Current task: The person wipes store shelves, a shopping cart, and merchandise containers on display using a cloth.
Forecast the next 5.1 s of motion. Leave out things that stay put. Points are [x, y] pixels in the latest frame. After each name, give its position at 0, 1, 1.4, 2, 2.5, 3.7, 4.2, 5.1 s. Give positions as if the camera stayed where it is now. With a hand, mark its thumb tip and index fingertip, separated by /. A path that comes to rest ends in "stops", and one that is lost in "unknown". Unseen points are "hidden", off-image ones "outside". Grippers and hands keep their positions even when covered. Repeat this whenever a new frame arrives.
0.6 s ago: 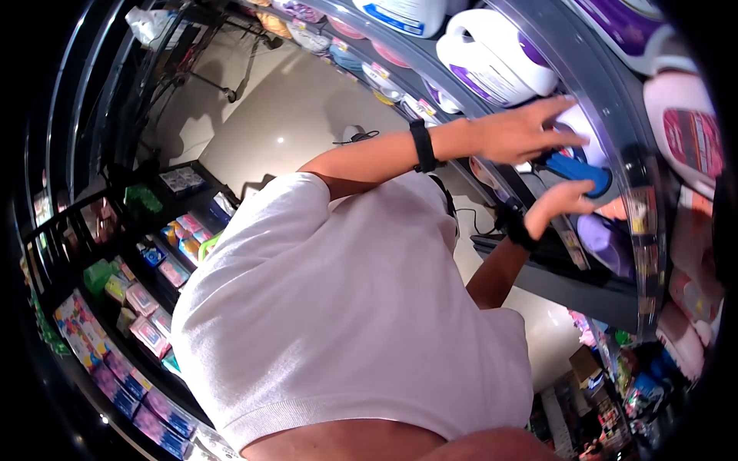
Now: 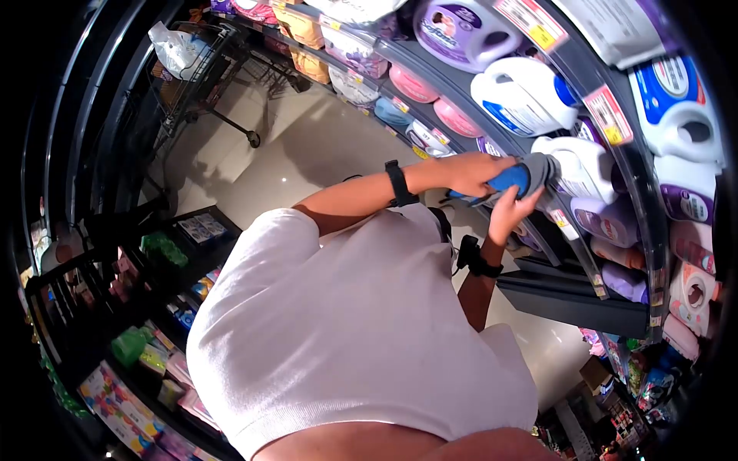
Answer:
blue and gray cleaning cloth: [518, 179] [386, 72] [356, 61] [229, 63] [187, 92] [209, 64] stops
left hand: [494, 192]/[524, 166] [355, 88]/[380, 63] [324, 80]/[339, 54] [213, 73]/[217, 62] [187, 112]/[185, 100] [208, 73]/[210, 73] [206, 72]/[208, 70] [204, 72]/[204, 68]
right hand: [517, 183]/[535, 175] [380, 70]/[405, 62] [357, 67]/[382, 57] [240, 67]/[242, 49] [193, 91]/[184, 87] [215, 54]/[204, 50] [209, 67]/[207, 53] [215, 58]/[214, 43]

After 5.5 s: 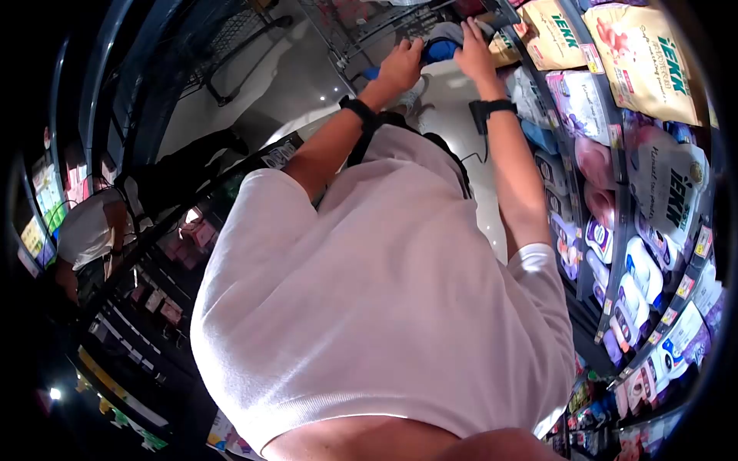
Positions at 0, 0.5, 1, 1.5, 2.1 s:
blue and gray cleaning cloth: [441, 45] [452, 52] [407, 79] [419, 71] [449, 51]
left hand: [423, 64]/[421, 48] [438, 68]/[433, 50] [387, 86]/[403, 80] [399, 81]/[404, 79] [442, 64]/[444, 45]
right hand: [459, 47]/[461, 22] [456, 68]/[466, 46] [411, 88]/[419, 70] [437, 64]/[443, 48] [453, 56]/[467, 41]

